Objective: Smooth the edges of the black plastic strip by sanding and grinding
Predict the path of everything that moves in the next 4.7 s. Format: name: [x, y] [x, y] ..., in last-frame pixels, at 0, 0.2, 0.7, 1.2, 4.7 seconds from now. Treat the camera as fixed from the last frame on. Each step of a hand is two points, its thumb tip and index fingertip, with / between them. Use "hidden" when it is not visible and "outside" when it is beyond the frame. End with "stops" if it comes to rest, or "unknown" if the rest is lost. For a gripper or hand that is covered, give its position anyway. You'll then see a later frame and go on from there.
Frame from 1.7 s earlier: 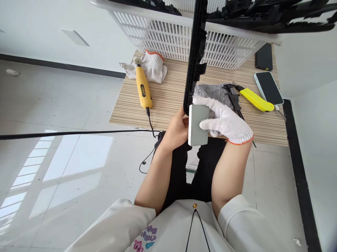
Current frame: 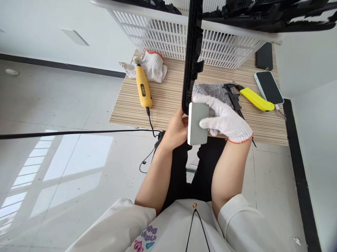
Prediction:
long black plastic strip: [193, 46] [193, 46] [194, 45] [194, 46] [206, 40]
grey sanding block: [199, 124] [200, 123] [200, 124] [198, 118] [240, 85]
right hand: [200, 119]/[195, 93] [200, 119]/[195, 95] [200, 118]/[195, 94] [201, 116]/[196, 92] [213, 96]/[213, 99]

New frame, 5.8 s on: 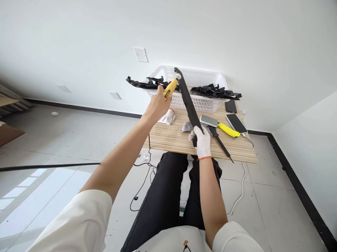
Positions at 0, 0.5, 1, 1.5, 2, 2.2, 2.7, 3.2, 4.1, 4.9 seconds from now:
yellow rotary grinder: [170, 90] [172, 91] [174, 103] [177, 118] [182, 136] [183, 141] [181, 135] [177, 113] [172, 88] [184, 140]
left hand: [171, 97]/[167, 93] [173, 99]/[170, 94] [172, 111]/[170, 107] [175, 126]/[172, 122] [180, 142]/[175, 140] [181, 148]/[176, 146] [178, 142]/[174, 140] [174, 120]/[171, 116] [174, 96]/[169, 92] [179, 148]/[176, 147]
right hand: [195, 126]/[196, 129] [195, 126]/[196, 129] [194, 126]/[196, 128] [197, 124]/[197, 128] [214, 125]/[199, 127] [216, 126]/[203, 129] [212, 125]/[199, 126] [213, 124]/[199, 127] [208, 123]/[201, 129] [211, 124]/[202, 128]

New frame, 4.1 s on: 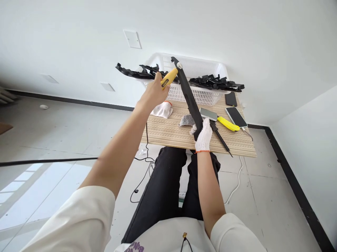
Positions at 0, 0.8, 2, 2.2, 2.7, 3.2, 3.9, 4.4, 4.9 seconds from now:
yellow rotary grinder: [168, 78] [183, 134] [168, 81] [168, 78] [175, 109] [182, 134] [177, 112] [170, 79] [173, 91]
left hand: [171, 88]/[165, 83] [177, 143]/[174, 142] [168, 92]/[165, 86] [168, 88]/[165, 83] [171, 119]/[168, 115] [177, 143]/[173, 143] [173, 122]/[171, 118] [170, 88]/[167, 85] [172, 102]/[169, 96]

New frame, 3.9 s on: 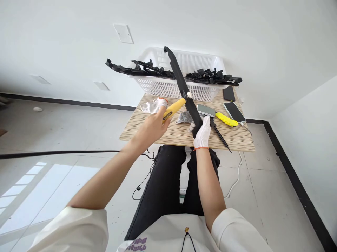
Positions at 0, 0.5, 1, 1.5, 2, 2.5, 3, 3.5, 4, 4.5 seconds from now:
yellow rotary grinder: [173, 109] [164, 74] [169, 87] [181, 129] [175, 119] [168, 112] [166, 111] [165, 109] [170, 105] [170, 108]
left hand: [170, 119]/[168, 115] [165, 84]/[162, 80] [168, 98]/[165, 92] [175, 138]/[173, 137] [169, 130]/[167, 128] [164, 121]/[162, 118] [163, 120]/[159, 116] [162, 119]/[158, 115] [166, 114]/[164, 109] [166, 116]/[164, 111]

